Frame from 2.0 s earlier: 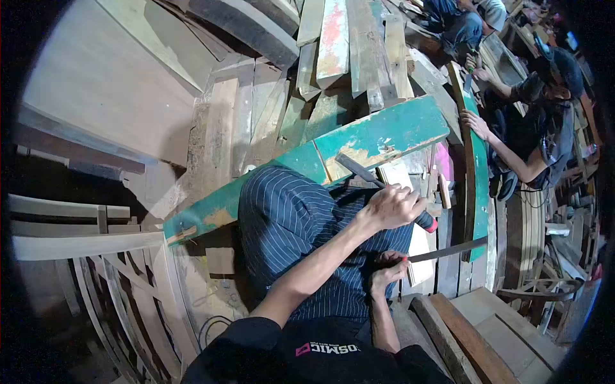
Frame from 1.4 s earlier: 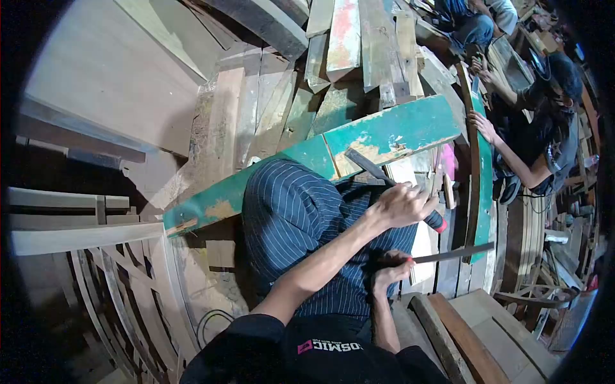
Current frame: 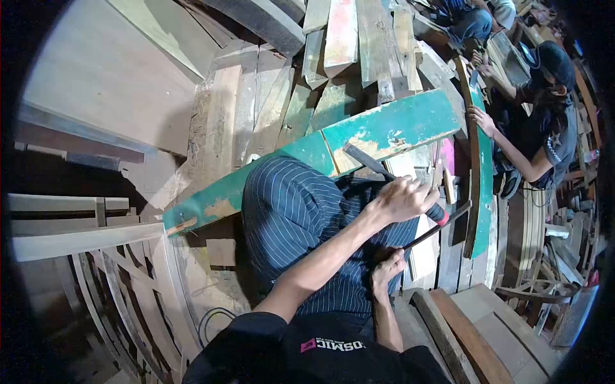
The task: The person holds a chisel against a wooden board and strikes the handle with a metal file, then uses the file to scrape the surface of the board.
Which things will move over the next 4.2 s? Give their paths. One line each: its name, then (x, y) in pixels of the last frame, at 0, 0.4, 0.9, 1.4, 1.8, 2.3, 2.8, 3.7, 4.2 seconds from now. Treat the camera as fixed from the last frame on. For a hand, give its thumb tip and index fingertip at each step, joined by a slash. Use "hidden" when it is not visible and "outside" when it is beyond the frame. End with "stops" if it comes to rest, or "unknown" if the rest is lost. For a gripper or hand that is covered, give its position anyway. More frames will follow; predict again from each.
chisel with red and black handle: (395, 180) (394, 180) (393, 180) (394, 179) (394, 179) (394, 179) (396, 182) (407, 195) (403, 195)
metal file with red and blue handle: (426, 235) (428, 239) (434, 250) (428, 238) (434, 245) (413, 225) (436, 236) (430, 233) (430, 232)
left hand: (426, 197)/(425, 196) (425, 197)/(423, 196) (425, 196)/(422, 195) (425, 195)/(424, 194) (424, 195)/(424, 193) (427, 195)/(426, 193) (423, 201)/(426, 198) (437, 204)/(418, 200) (428, 201)/(415, 200)
right hand: (400, 252)/(385, 255) (402, 253)/(388, 252) (408, 259)/(390, 256) (409, 252)/(389, 258) (407, 252)/(389, 253) (394, 243)/(384, 255) (415, 248)/(397, 252) (414, 242)/(396, 248) (412, 240)/(398, 247)

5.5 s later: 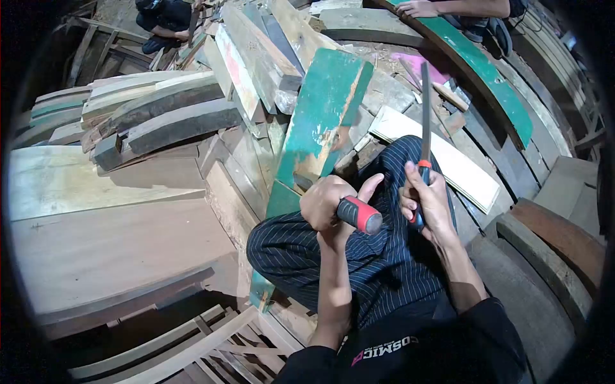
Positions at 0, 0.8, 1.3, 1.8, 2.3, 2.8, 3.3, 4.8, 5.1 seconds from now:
chisel with red and black handle: (334, 201) (344, 186) (335, 170) (339, 178) (339, 175) (338, 178) (338, 176) (342, 172) (342, 172)
metal file with red and blue handle: (426, 144) (449, 177) (452, 191) (452, 203) (455, 195) (441, 191) (436, 185) (458, 196) (458, 190)
left hand: (380, 179)/(353, 191) (378, 171)/(373, 177) (368, 161)/(368, 156) (378, 171)/(375, 165) (371, 165)/(370, 158) (374, 171)/(366, 165) (373, 170)/(367, 162) (375, 165)/(370, 156) (377, 161)/(372, 154)
right hand: (409, 163)/(418, 187) (429, 209)/(418, 224) (424, 221)/(416, 230) (419, 233)/(412, 241) (421, 223)/(417, 231) (421, 214)/(421, 225) (412, 212)/(417, 225) (422, 206)/(418, 223) (421, 206)/(421, 219)

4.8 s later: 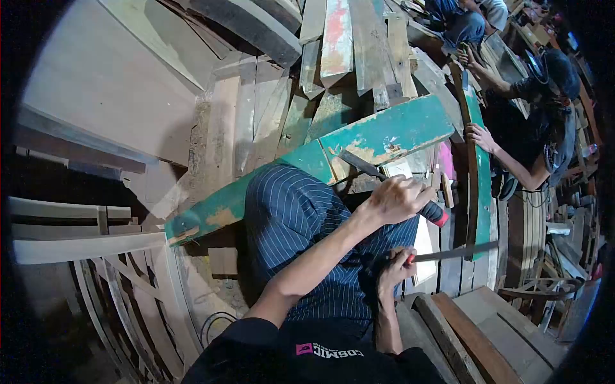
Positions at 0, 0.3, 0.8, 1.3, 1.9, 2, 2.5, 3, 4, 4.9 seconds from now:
metal file with red and blue handle: (440, 255) (439, 252) (429, 237) (437, 241) (441, 255) (409, 228) (450, 260) (444, 247) (421, 238) (425, 226)
left hand: (418, 197)/(422, 190) (422, 196)/(424, 190) (422, 192)/(424, 190) (419, 195)/(424, 188) (420, 196)/(423, 190) (421, 196)/(423, 190) (415, 198)/(425, 190) (431, 196)/(422, 197) (431, 197)/(425, 194) (427, 206)/(439, 185)
right hand: (410, 246)/(398, 256) (406, 246)/(399, 255) (403, 245)/(397, 256) (403, 244)/(395, 250) (405, 246)/(397, 254) (393, 251)/(395, 247) (421, 249)/(411, 260) (413, 249)/(407, 258) (408, 250)/(408, 253) (400, 246)/(400, 261)

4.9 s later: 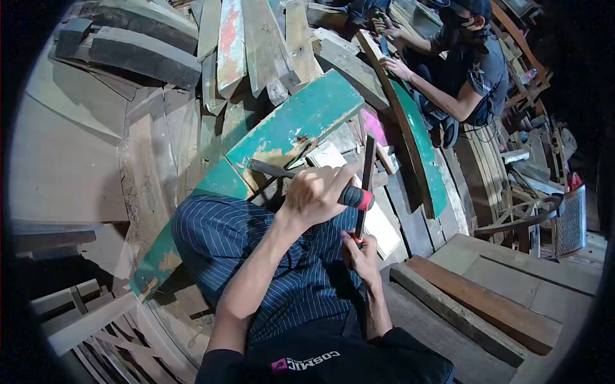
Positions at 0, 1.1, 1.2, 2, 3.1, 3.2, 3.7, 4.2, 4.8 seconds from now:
metal file with red and blue handle: (363, 206) (365, 208) (365, 208) (366, 204) (384, 233) (387, 233) (387, 229) (372, 223) (370, 218)
left hand: (350, 189)/(355, 165) (346, 196)/(368, 162) (346, 199)/(364, 162) (348, 199)/(362, 174) (343, 193)/(347, 183) stops
right hand: (343, 234)/(349, 249) (339, 243)/(348, 257) (340, 242)/(348, 258) (342, 239)/(347, 251) (354, 233)/(350, 247) (349, 232)/(347, 247) (354, 231)/(350, 247) (344, 234)/(342, 248) (337, 232)/(333, 239)

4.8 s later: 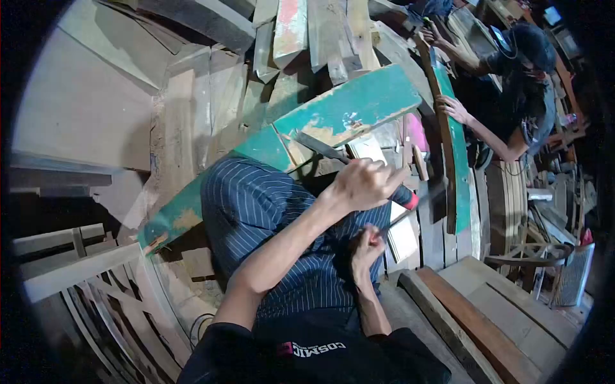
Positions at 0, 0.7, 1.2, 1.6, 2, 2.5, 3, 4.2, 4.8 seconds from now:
chisel with red and black handle: (353, 166) (355, 166) (353, 163) (355, 164) (355, 164) (352, 159) (199, 27) (348, 161) (346, 168)
metal file with red and blue handle: (401, 218) (402, 221) (405, 220) (412, 226) (415, 225) (418, 219) (409, 207) (400, 197) (402, 196)
left hand: (393, 188)/(392, 174) (390, 182)/(396, 172) (392, 177)/(393, 171) (390, 177)/(390, 172) (390, 179)/(395, 169) (389, 174)/(399, 157) (224, 5)/(228, 7) (394, 191)/(390, 179) (389, 198)/(378, 190)
right hand: (366, 225)/(360, 231) (374, 226)/(367, 241) (378, 226)/(374, 244) (378, 225)/(372, 239) (381, 225)/(378, 242) (389, 222)/(386, 234) (383, 214)/(380, 229) (384, 209)/(377, 225) (382, 213)/(373, 226)

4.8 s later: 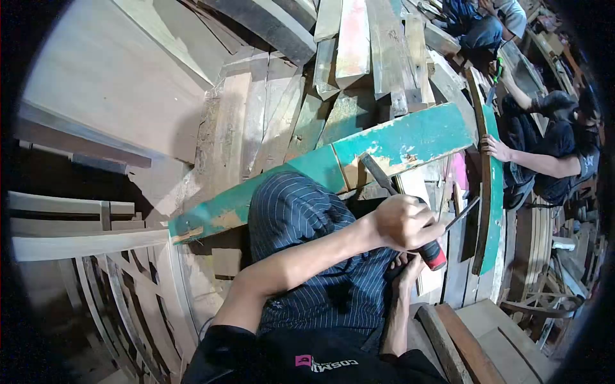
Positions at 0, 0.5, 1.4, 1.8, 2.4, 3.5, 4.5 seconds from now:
metal file with red and blue handle: (440, 232) (443, 236) (441, 267) (440, 274) (444, 280) (445, 282) (438, 260)
left hand: (433, 235)/(425, 226) (435, 225)/(432, 217) (434, 220)/(436, 217) stops
right hand: (419, 246)/(408, 257) (422, 243)/(412, 260) (419, 258)/(409, 272) (417, 261)/(406, 276) (417, 261)/(408, 275) (420, 262)/(407, 275) (415, 260)/(406, 273)

